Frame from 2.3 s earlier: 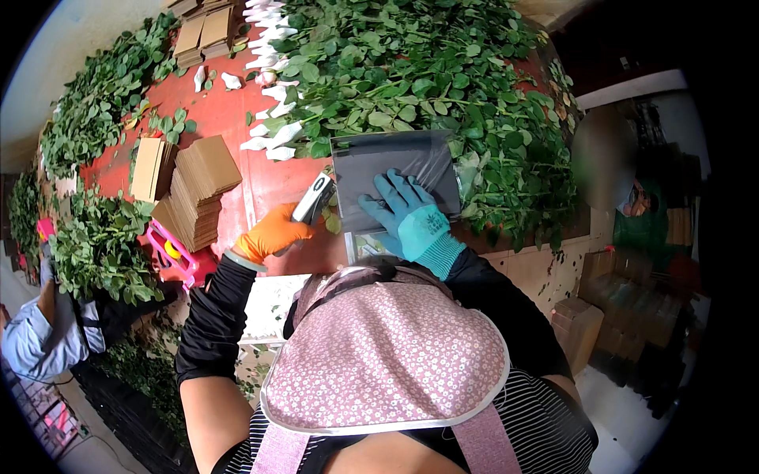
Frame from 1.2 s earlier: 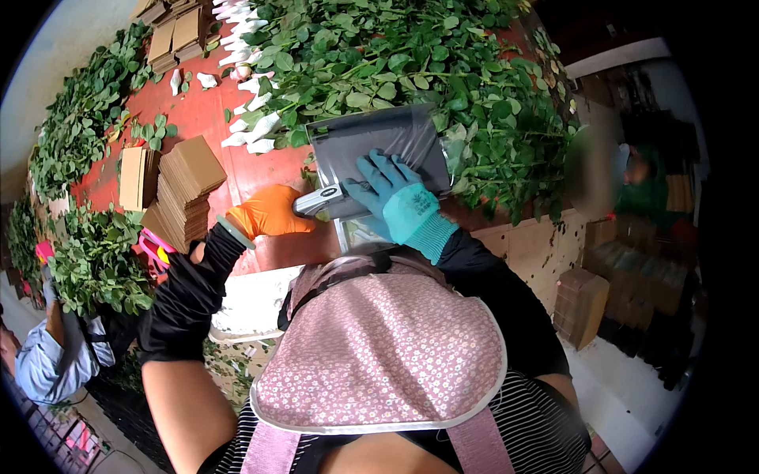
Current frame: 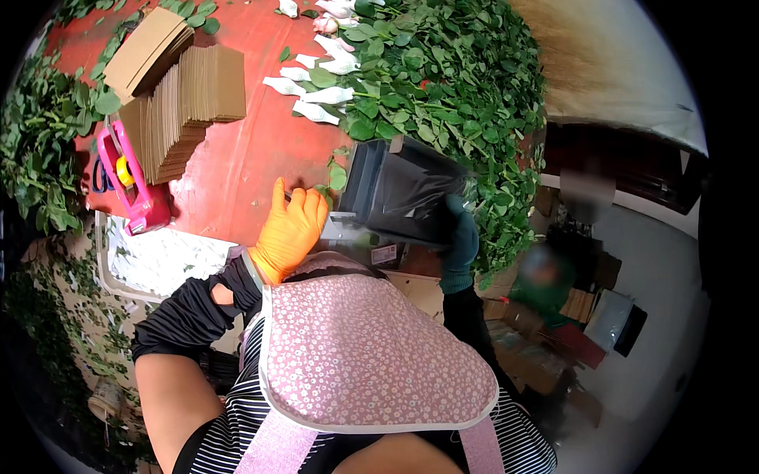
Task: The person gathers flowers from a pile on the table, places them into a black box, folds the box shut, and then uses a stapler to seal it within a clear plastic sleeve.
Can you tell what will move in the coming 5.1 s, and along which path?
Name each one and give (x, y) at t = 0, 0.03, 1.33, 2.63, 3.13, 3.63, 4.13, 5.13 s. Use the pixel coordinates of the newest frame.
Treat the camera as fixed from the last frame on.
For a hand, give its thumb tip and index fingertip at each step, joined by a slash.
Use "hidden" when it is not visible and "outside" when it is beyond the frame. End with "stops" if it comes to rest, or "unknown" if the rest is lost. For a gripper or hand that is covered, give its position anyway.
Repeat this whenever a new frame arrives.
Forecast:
silver plier stapler: hidden hidden (306, 182) (305, 167) (386, 175) (378, 170) (380, 165) (386, 170)
rose bouquet in black box and clear sleeve: (409, 196) (410, 195) (404, 206) (406, 208) (423, 201) (411, 193) (394, 182) (411, 193)
left hand: (311, 217)/(318, 196) (312, 217)/(318, 196) (286, 196)/(297, 192) (319, 173)/(311, 194) (402, 189)/(402, 180) (393, 170)/(387, 166) (393, 166)/(386, 161) (403, 174)/(397, 171)
right hand: (465, 216)/(451, 200) (465, 215)/(451, 199) (459, 227)/(449, 216) (452, 232)/(439, 222) (457, 223)/(456, 210) (463, 215)/(460, 209) (464, 256)/(479, 230) (447, 232)/(446, 220)

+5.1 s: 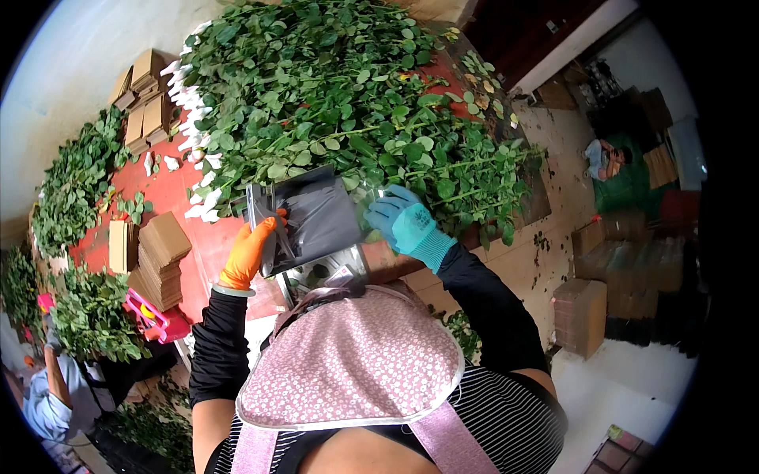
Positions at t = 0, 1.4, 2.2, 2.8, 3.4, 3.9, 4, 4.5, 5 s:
silver plier stapler: (263, 225) (389, 197) (392, 233) (383, 227) (378, 231) (360, 219) (304, 253) (234, 238) (224, 242)
bunch of leafy roses with white bud sleeves: (299, 150) (299, 150) (299, 150) (299, 150) (299, 150) (299, 150) (299, 150) (289, 173) (273, 147)
left hand: (271, 220)/(283, 216) (325, 255)/(326, 206) (328, 253)/(349, 233) (326, 256)/(343, 235) (325, 259)/(340, 237) (343, 278)/(338, 229) (322, 266)/(325, 231) (237, 249)/(250, 238) (215, 257)/(231, 247)
right hand: (383, 224)/(370, 215) (385, 235)/(378, 228) (413, 251)/(401, 221) (404, 240)/(383, 223) (402, 240)/(406, 230) (380, 264)/(373, 221) (349, 286)/(342, 237) (328, 178)/(315, 178) (313, 145)/(295, 141)

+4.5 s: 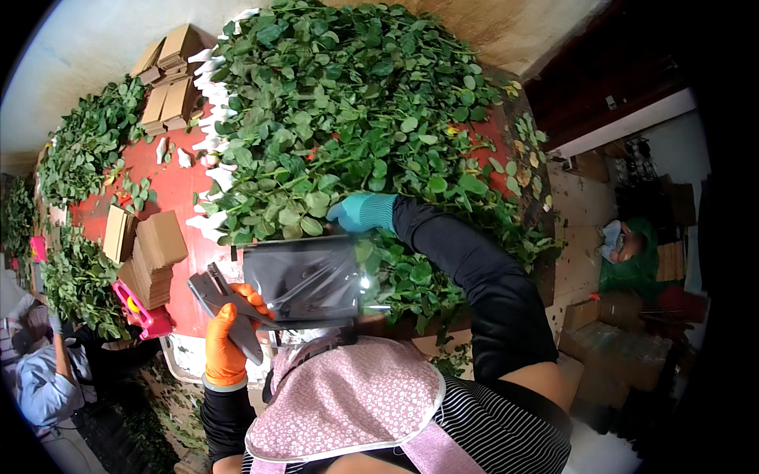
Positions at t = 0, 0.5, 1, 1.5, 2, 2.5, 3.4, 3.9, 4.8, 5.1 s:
silver plier stapler: (228, 310) (217, 304) (201, 321) (234, 286) stops
bunch of leafy roses with white bud sleeves: (302, 207) (292, 172) stops
strip of clear tape: hidden hidden hidden hidden hidden (170, 324) (363, 259) (361, 266) (379, 298) (384, 310)
left hand: (229, 309)/(246, 290) (206, 303)/(225, 290) (199, 317)/(205, 305) (227, 279)/(205, 274) (155, 316)/(160, 314) (212, 394)/(218, 395) (355, 316)/(361, 321) (381, 305)/(385, 310) (378, 310)/(384, 314) (387, 322)/(393, 325)
right hand: (342, 224)/(329, 217) (335, 181)/(318, 168) (379, 268)/(374, 232) (405, 242)/(396, 216) (239, 382)/(226, 369) (177, 331)/(178, 333) (362, 191)/(351, 197) (356, 230)/(353, 224) (402, 315)/(403, 310) (410, 306)/(396, 297)

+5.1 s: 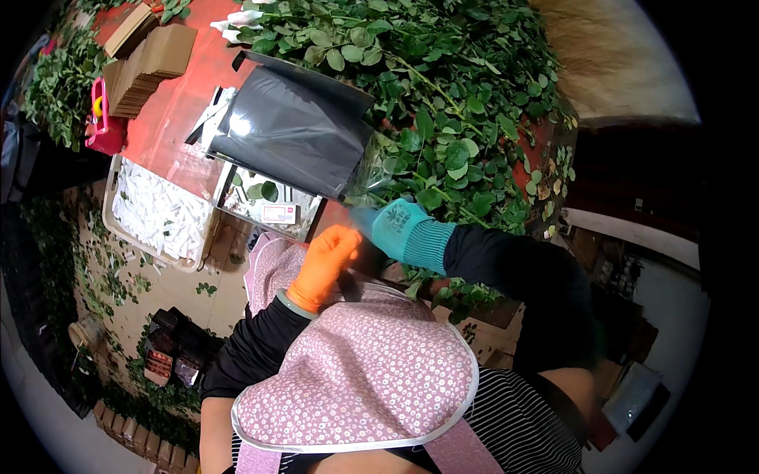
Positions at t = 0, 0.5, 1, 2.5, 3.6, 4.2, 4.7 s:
strip of clear tape: (355, 223) (345, 208) hidden hidden hidden hidden hidden
strip of clear tape: hidden hidden hidden (120, 194) (374, 177) (321, 248) (298, 277)
left hand: (353, 234)/(356, 244) (338, 207)/(332, 209) (346, 209)/(346, 214) (123, 211)/(131, 213) (374, 237)/(381, 239) (229, 277)/(241, 287) (269, 334)/(266, 333)
right hand: (383, 235)/(372, 218) (385, 248)/(378, 234) (372, 280)/(378, 269) (117, 159)/(114, 166) (356, 98)/(370, 74) (377, 249)/(358, 233) (345, 265)/(311, 243)

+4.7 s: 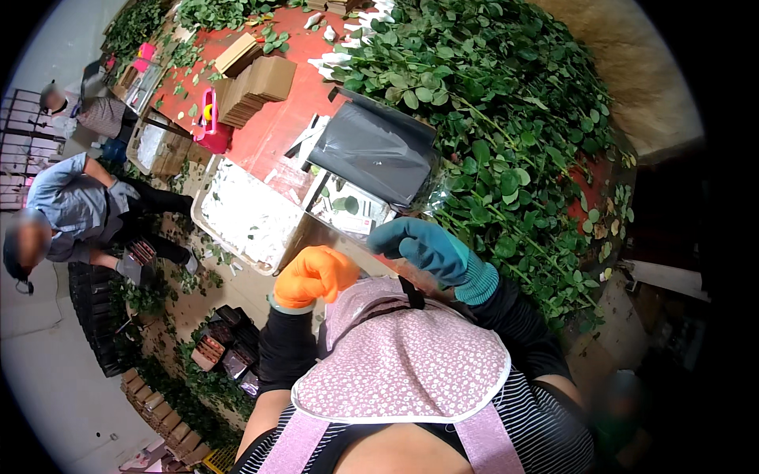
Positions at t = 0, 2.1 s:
strip of clear tape: (361, 257) (386, 214)
left hand: (326, 295)/(324, 299) (359, 210)/(364, 194)
right hand: (399, 253)/(376, 237) (398, 241)/(399, 241)

